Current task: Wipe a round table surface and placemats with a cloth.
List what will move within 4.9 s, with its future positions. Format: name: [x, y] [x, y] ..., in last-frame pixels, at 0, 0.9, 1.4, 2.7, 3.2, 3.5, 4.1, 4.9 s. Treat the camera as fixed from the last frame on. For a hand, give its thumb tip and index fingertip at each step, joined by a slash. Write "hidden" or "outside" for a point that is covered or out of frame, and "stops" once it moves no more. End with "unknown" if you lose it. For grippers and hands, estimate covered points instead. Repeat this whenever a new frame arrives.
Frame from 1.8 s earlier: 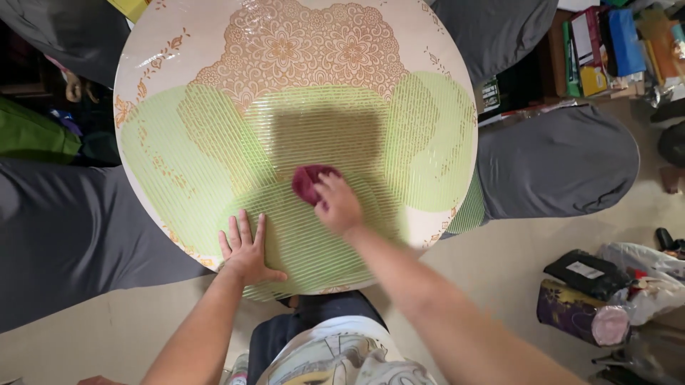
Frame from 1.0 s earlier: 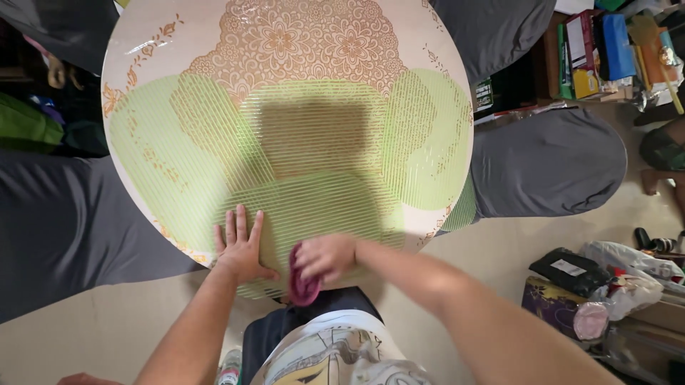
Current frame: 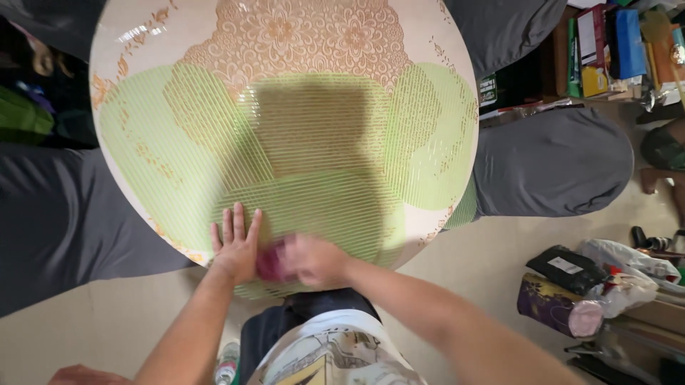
magenta cloth: [275, 260] [301, 167] [306, 175] [342, 216] [334, 225] [311, 239] [317, 268] [424, 233]
green striped oval placemat: [300, 231] [300, 233] [306, 235] [285, 220] [282, 214] [285, 215] [286, 217] [311, 231]
left hand: [274, 278]/[256, 211] [278, 283]/[259, 210] [279, 280]/[259, 209] [285, 254]/[237, 215] [284, 244]/[275, 207] [282, 249]/[268, 201] [290, 252]/[267, 210] [242, 225]/[234, 205]
right hand: [299, 270]/[285, 264] [307, 194]/[299, 177] [322, 193]/[313, 180] [349, 217]/[355, 202] [339, 232]/[342, 214] [318, 267]/[311, 254] [329, 283]/[319, 272] [437, 232]/[441, 215]

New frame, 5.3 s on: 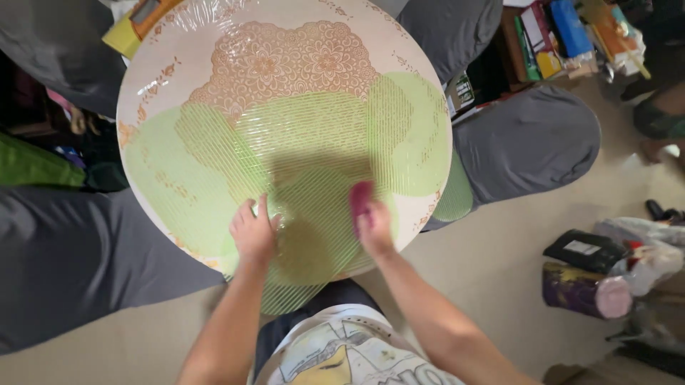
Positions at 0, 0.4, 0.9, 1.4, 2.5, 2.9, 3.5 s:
magenta cloth: [362, 206] [308, 264] [301, 261] [306, 257] [322, 258] [297, 222] [331, 256]
left hand: [281, 222]/[264, 201] [300, 274]/[269, 229] [302, 286]/[271, 233] [304, 281]/[272, 227] [304, 282]/[276, 225] [307, 279]/[274, 223] [301, 270]/[268, 217]
right hand: [361, 212]/[364, 209] [321, 267]/[312, 263] [315, 249]/[308, 241] [317, 256]/[306, 251] [338, 264]/[326, 262] [309, 238]/[304, 233] [341, 268]/[328, 261]

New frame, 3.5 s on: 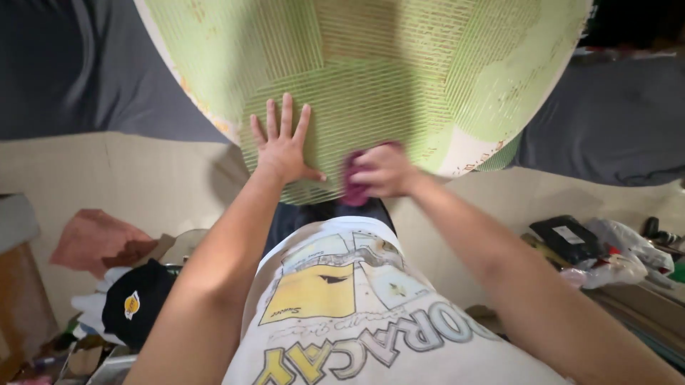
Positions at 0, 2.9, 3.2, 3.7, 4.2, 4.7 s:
magenta cloth: [362, 174] [357, 153] [396, 186] [396, 173] [452, 204] [426, 196]
green striped oval placemat: [330, 130] [369, 131] [360, 130] [379, 153] [378, 177] [318, 203]
left hand: [322, 174]/[307, 100] [295, 175]/[314, 91] [290, 180]/[310, 99] [295, 192]/[305, 107] [290, 208]/[288, 170] [196, 216]/[203, 205]
right hand: [367, 191]/[357, 179] [365, 176]/[360, 155] [408, 198]/[405, 185] [401, 175]/[405, 160] [468, 197]/[468, 180] [441, 185]/[437, 173]

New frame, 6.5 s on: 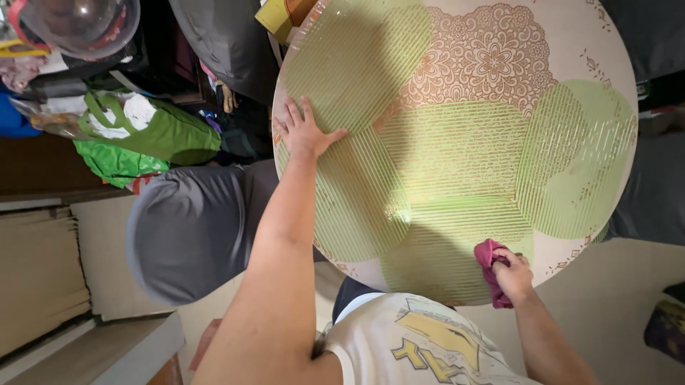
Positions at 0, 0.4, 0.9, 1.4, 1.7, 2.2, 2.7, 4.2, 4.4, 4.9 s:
magenta cloth: [493, 271] [492, 268] [493, 249] [488, 229] [484, 220] [489, 222] [481, 220] [374, 273] [388, 264] [454, 236]
green striped oval placemat: [359, 64] [359, 59] [381, 50] [381, 50] [381, 50] [381, 50] [381, 50] hidden hidden hidden
green striped oval placemat: [618, 228] [618, 228] [618, 228] [618, 228] [618, 228] [618, 228] [660, 151] [462, 205] [457, 209] [457, 217]
left hand: [346, 134]/[301, 95] [348, 131]/[303, 92] [431, 184]/[414, 145] [505, 257]/[487, 206] [512, 245]/[479, 200] [514, 247]/[475, 205] [508, 244]/[465, 203] [385, 284]/[368, 261] [401, 271]/[385, 248] [435, 246]/[430, 226]
right hand: [496, 264]/[496, 251] [495, 264]/[495, 252] [486, 251]/[493, 237] [606, 255]/[598, 252] [559, 264]/[555, 273] [551, 226]/[541, 228] [570, 208]/[568, 205] [552, 212]/[570, 199] [504, 226]/[512, 209] [451, 250]/[450, 226]

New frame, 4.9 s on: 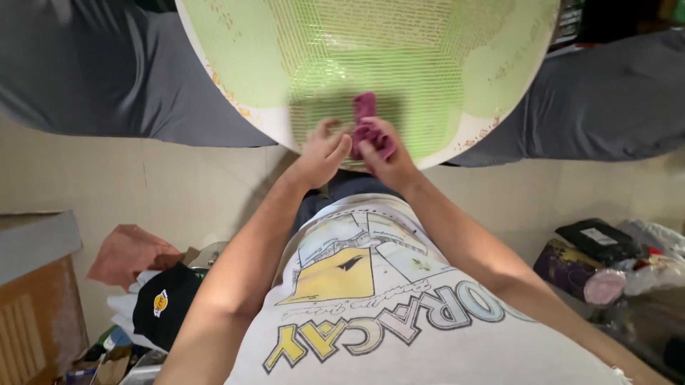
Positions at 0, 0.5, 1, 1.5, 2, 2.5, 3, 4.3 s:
magenta cloth: [369, 130] [340, 109] [376, 81] [454, 60] [398, 79] [410, 81] [393, 103] [344, 89]
green striped oval placemat: [377, 107] [379, 103] [382, 107] [382, 116] [377, 117] [364, 110] stops
left hand: [347, 138]/[348, 119] [348, 169]/[325, 108] [349, 173]/[324, 110] [349, 151]/[314, 109] [348, 173]/[340, 100] [341, 164]/[323, 91] stops
right hand: [364, 145]/[368, 118] [339, 122]/[338, 93] [375, 90]/[372, 92] [444, 64]/[447, 56] [402, 91]/[397, 87] [414, 94]/[410, 86] [397, 113]/[396, 109] [359, 86]/[358, 76]

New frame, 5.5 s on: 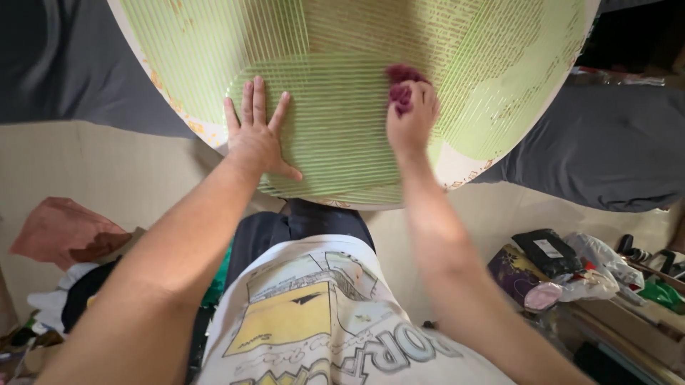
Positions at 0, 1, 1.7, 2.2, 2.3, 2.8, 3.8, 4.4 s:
magenta cloth: [404, 87] [353, 61] [317, 195] [329, 202] [354, 196] [406, 163] [378, 85] [310, 115]
green striped oval placemat: [330, 125] [323, 126] [322, 128] [328, 129] [330, 135] [319, 121] [314, 138] [319, 135]
left hand: [299, 182]/[283, 90] [298, 186]/[286, 95] [289, 184]/[284, 97] [286, 187]/[288, 98] [293, 184]/[287, 96] [325, 166]/[317, 138] [295, 186]/[299, 102] [297, 184]/[293, 100]
right hand: [383, 113]/[383, 109] [343, 90]/[344, 83] [324, 187]/[315, 185] [333, 211]/[328, 210] [363, 201]/[356, 192] [414, 160]/[412, 149] [357, 120]/[355, 98] [324, 131]/[317, 108]

